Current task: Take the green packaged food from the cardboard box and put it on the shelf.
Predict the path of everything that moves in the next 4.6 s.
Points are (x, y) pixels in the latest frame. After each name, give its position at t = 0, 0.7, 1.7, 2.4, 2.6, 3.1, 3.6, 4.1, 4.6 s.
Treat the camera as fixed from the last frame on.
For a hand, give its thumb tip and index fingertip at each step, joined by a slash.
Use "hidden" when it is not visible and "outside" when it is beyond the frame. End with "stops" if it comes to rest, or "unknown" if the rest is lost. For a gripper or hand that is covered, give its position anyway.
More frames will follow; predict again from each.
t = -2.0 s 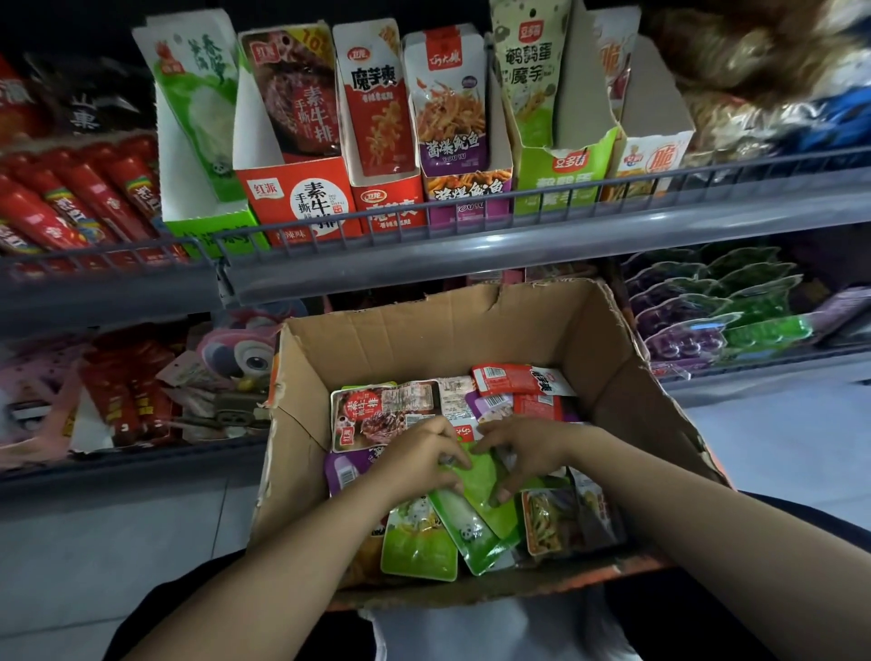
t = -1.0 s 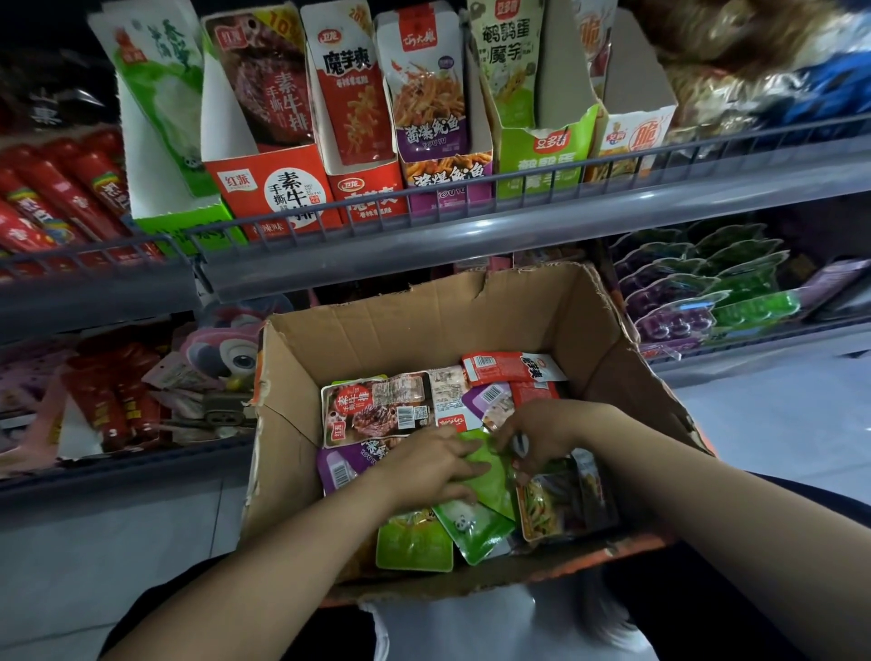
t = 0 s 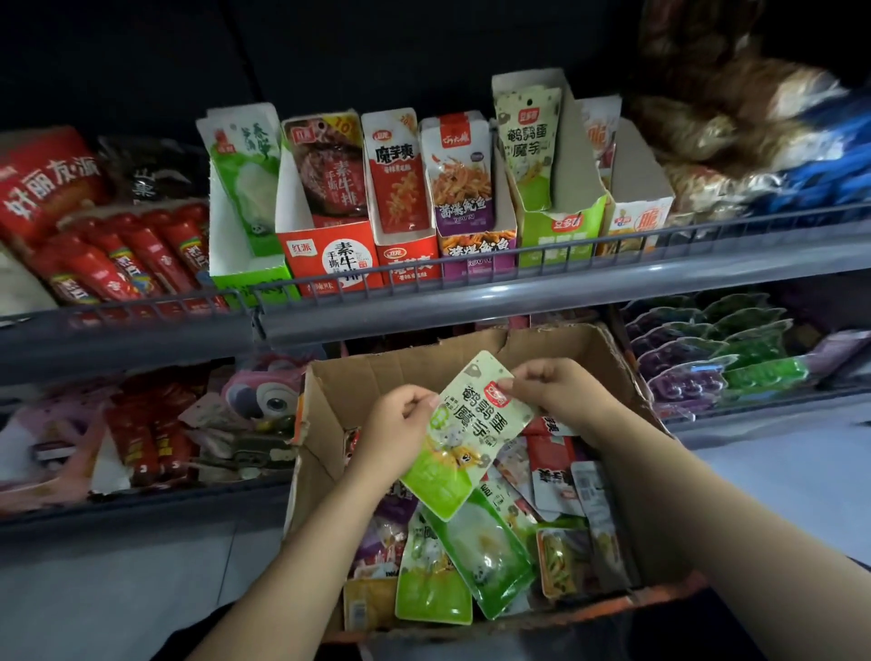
green and cream quail egg konjac packet: (463, 433) (483, 380) (551, 118) (534, 176) (530, 155) (533, 159) (531, 149) stops
left hand: (434, 393)/(444, 402) (465, 319)/(467, 327) (538, 41)/(525, 47) (533, 115)/(528, 101) (528, 92)/(529, 99) (534, 101)/(533, 85) (544, 172)/(552, 134) (489, 402)/(490, 377) (470, 492)/(463, 476)
right hand: (496, 385)/(503, 399) (501, 306)/(498, 314) (570, 254)/(574, 212) (569, 251)/(579, 215) (570, 251)/(580, 215) (570, 253)/(579, 213) (574, 252)/(580, 197) (531, 429)/(518, 410) (519, 526)/(503, 500)

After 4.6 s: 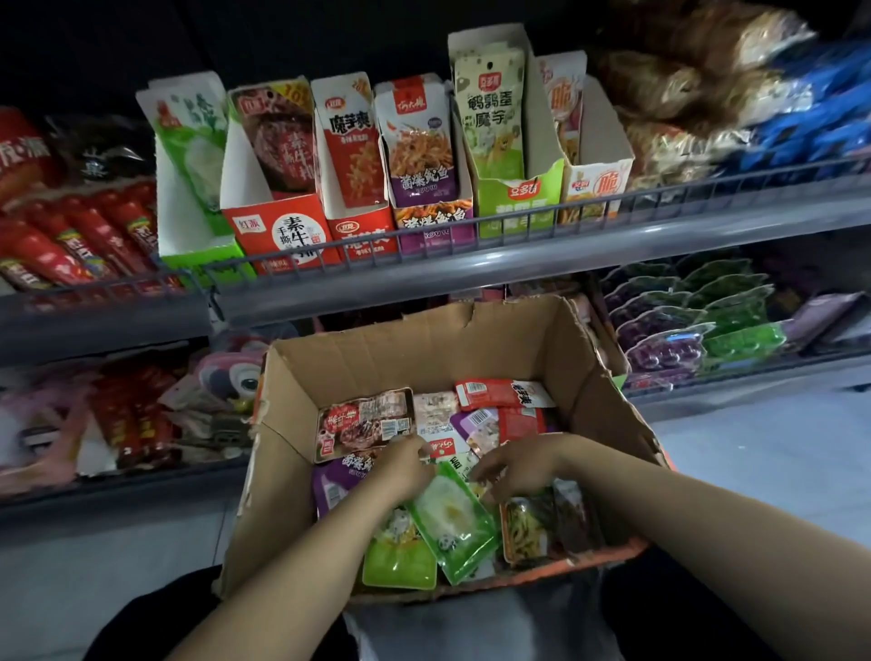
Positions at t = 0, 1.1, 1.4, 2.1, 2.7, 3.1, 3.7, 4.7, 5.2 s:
green and white bamboo shoot packet: (449, 515) (453, 488) (443, 461) (366, 275) (223, 193) (170, 135) (167, 111) (194, 163) (196, 162)
left hand: (437, 466)/(433, 451) (418, 454)/(400, 440) (405, 435)/(401, 430) (337, 270)/(346, 270) (177, 232)/(181, 212) (213, 265)/(185, 215) (230, 288)/(222, 252) (217, 272)/(209, 233) (272, 316)/(277, 276)
right hand: (481, 498)/(470, 473) (455, 444)/(473, 448) (447, 428)/(470, 435) (388, 243)/(389, 260) (232, 158)/(247, 164) (160, 80)/(170, 89) (156, 62)/(177, 63) (213, 118)/(232, 115) (310, 275)/(305, 270)

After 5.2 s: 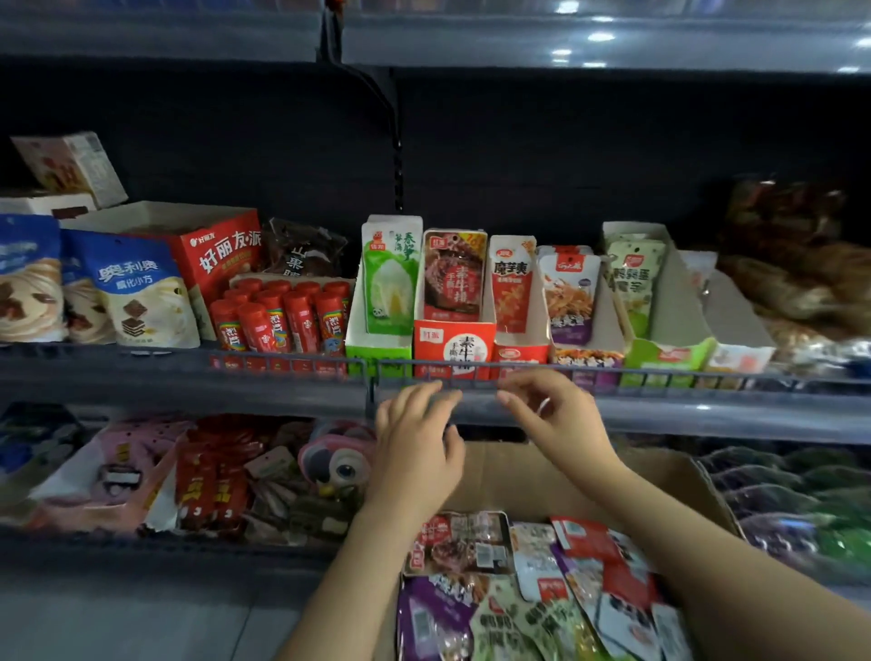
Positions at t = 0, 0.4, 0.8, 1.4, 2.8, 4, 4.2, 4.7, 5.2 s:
green and cream quail egg konjac packet: (501, 632) (501, 632) outside (519, 656) (671, 394) (641, 306) (636, 311) (619, 296) (615, 300)
left hand: (453, 422)/(459, 387) (504, 551)/(504, 514) (482, 638)/(478, 601) (509, 652)/(487, 605) (653, 337)/(647, 351) (642, 260)/(635, 261) (628, 273)/(633, 261) (630, 256)/(623, 247) (625, 257)/(626, 235)
right hand: (498, 394)/(498, 390) (535, 558)/(532, 548) (544, 646)/(533, 622) (539, 660)/(538, 634) (729, 380)/(741, 350) (677, 393)/(683, 362) (686, 373)/(681, 343) (692, 377)/(686, 338) (693, 379)/(686, 335)

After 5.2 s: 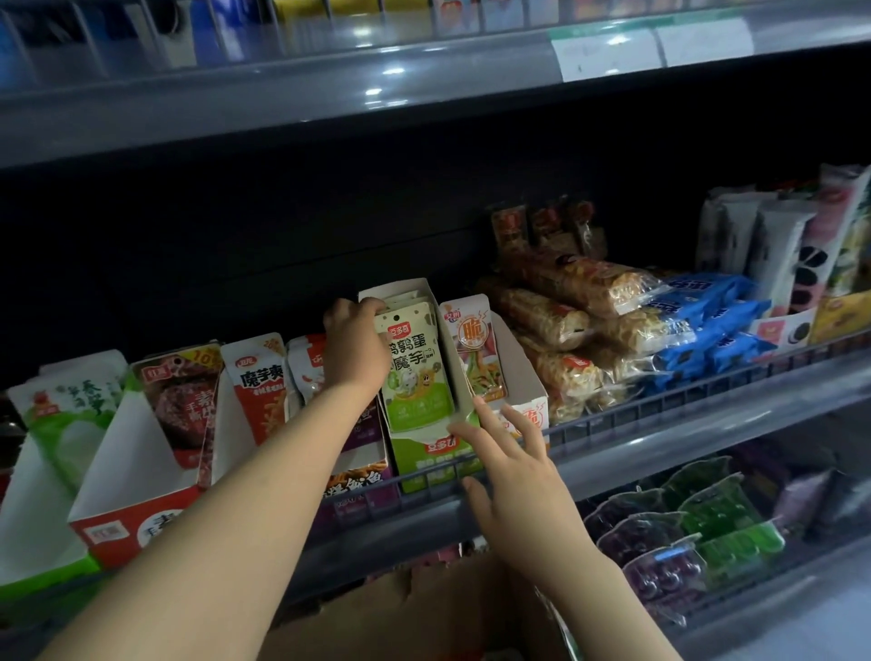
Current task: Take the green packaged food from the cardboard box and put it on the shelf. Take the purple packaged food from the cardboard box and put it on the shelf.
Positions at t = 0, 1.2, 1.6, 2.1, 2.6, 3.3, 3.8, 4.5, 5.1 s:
green and cream quail egg konjac packet: (411, 368) (420, 343) (420, 343) (420, 343) (420, 343) (420, 343) (420, 343) hidden hidden
green and cream quail egg konjac packet: outside outside outside outside outside outside (368, 407) (413, 361) (414, 372)
left hand: (384, 327)/(381, 301) outside outside outside outside (271, 592)/(284, 598) (300, 336)/(309, 342) (386, 292)/(387, 299) (388, 325)/(382, 313)
right hand: (465, 469)/(445, 416) outside outside outside outside (360, 603)/(370, 640) (453, 456)/(451, 419) (449, 452)/(443, 407) (450, 473)/(441, 423)

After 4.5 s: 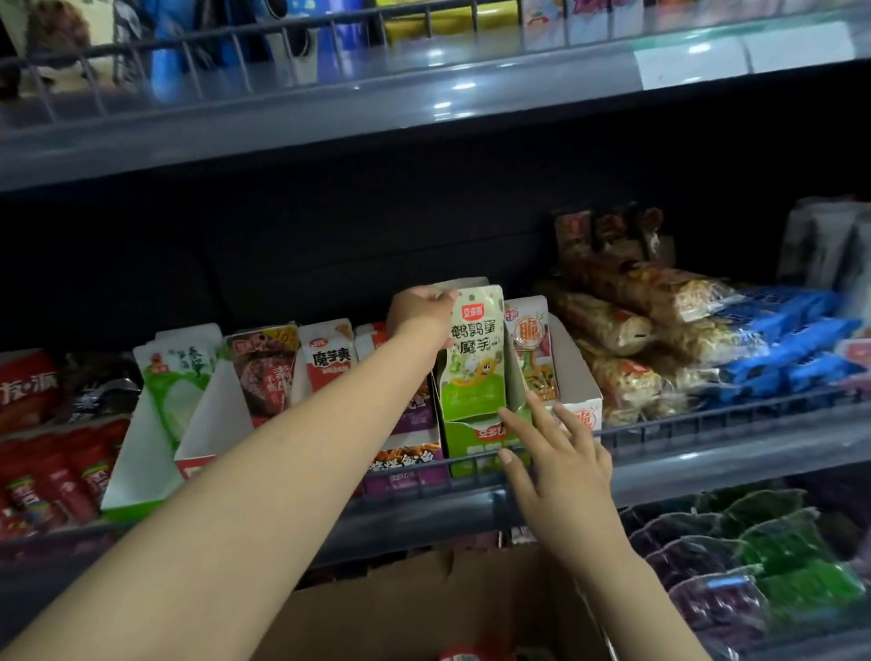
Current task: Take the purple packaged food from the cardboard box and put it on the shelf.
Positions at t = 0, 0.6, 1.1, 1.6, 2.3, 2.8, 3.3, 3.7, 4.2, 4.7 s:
purple and white squid snack packet: outside outside outside outside outside outside outside outside outside (390, 610)
left hand: (450, 287)/(450, 293) (448, 319)/(443, 308) (449, 321)/(436, 305) (412, 460)/(411, 442) outside outside outside outside (376, 657)/(378, 639) (332, 567)/(340, 572)
right hand: (502, 440)/(497, 397) (500, 461)/(494, 413) (504, 454)/(503, 395) (464, 534)/(458, 467) outside outside outside outside (401, 637)/outside (389, 550)/(403, 615)

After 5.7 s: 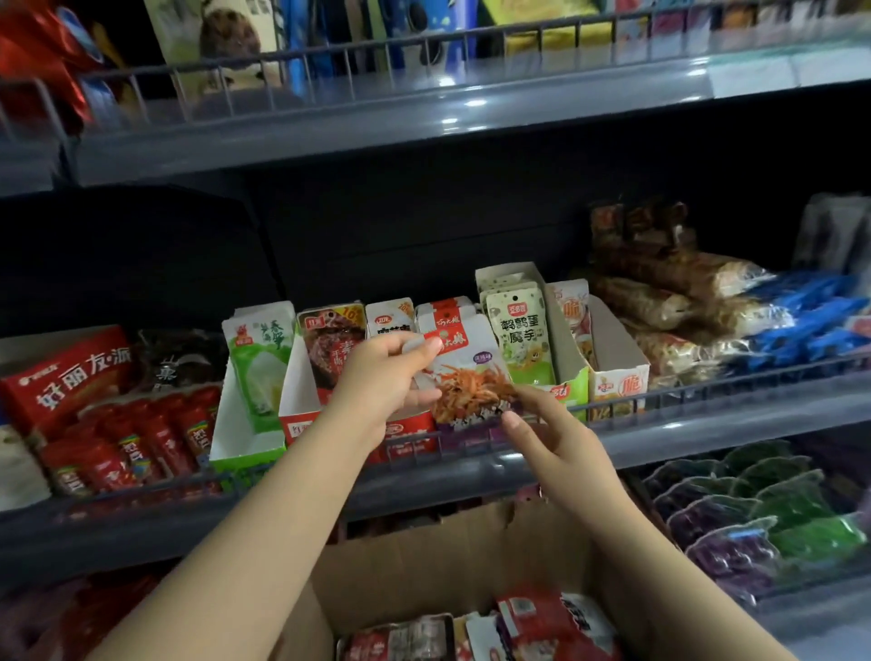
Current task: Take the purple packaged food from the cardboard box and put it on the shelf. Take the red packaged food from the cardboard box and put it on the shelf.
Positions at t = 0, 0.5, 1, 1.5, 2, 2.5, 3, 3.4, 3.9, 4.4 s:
purple and white squid snack packet: (464, 383) (457, 341) (454, 358) stops
red and brown vegetarian steak packet: (397, 642) (397, 642) (397, 642) (397, 642) (397, 642) (397, 642) outside outside (467, 605) (444, 580)
left hand: (439, 337)/(435, 334) (444, 288)/(439, 289) (437, 325)/(437, 315) (432, 323)/(436, 316) (465, 392)/(466, 379) (441, 593)/(438, 577) outside/(406, 633) (452, 658)/(448, 645) (426, 583)/(428, 568) (402, 558)/(400, 526)
right hand: (503, 415)/(496, 386) (518, 439)/(508, 393) (510, 472)/(503, 407) (514, 463)/(507, 399) (508, 486)/(501, 426) (478, 618)/(472, 576) outside (495, 659)/(485, 651) (518, 560)/(498, 552) (504, 541)/(498, 497)

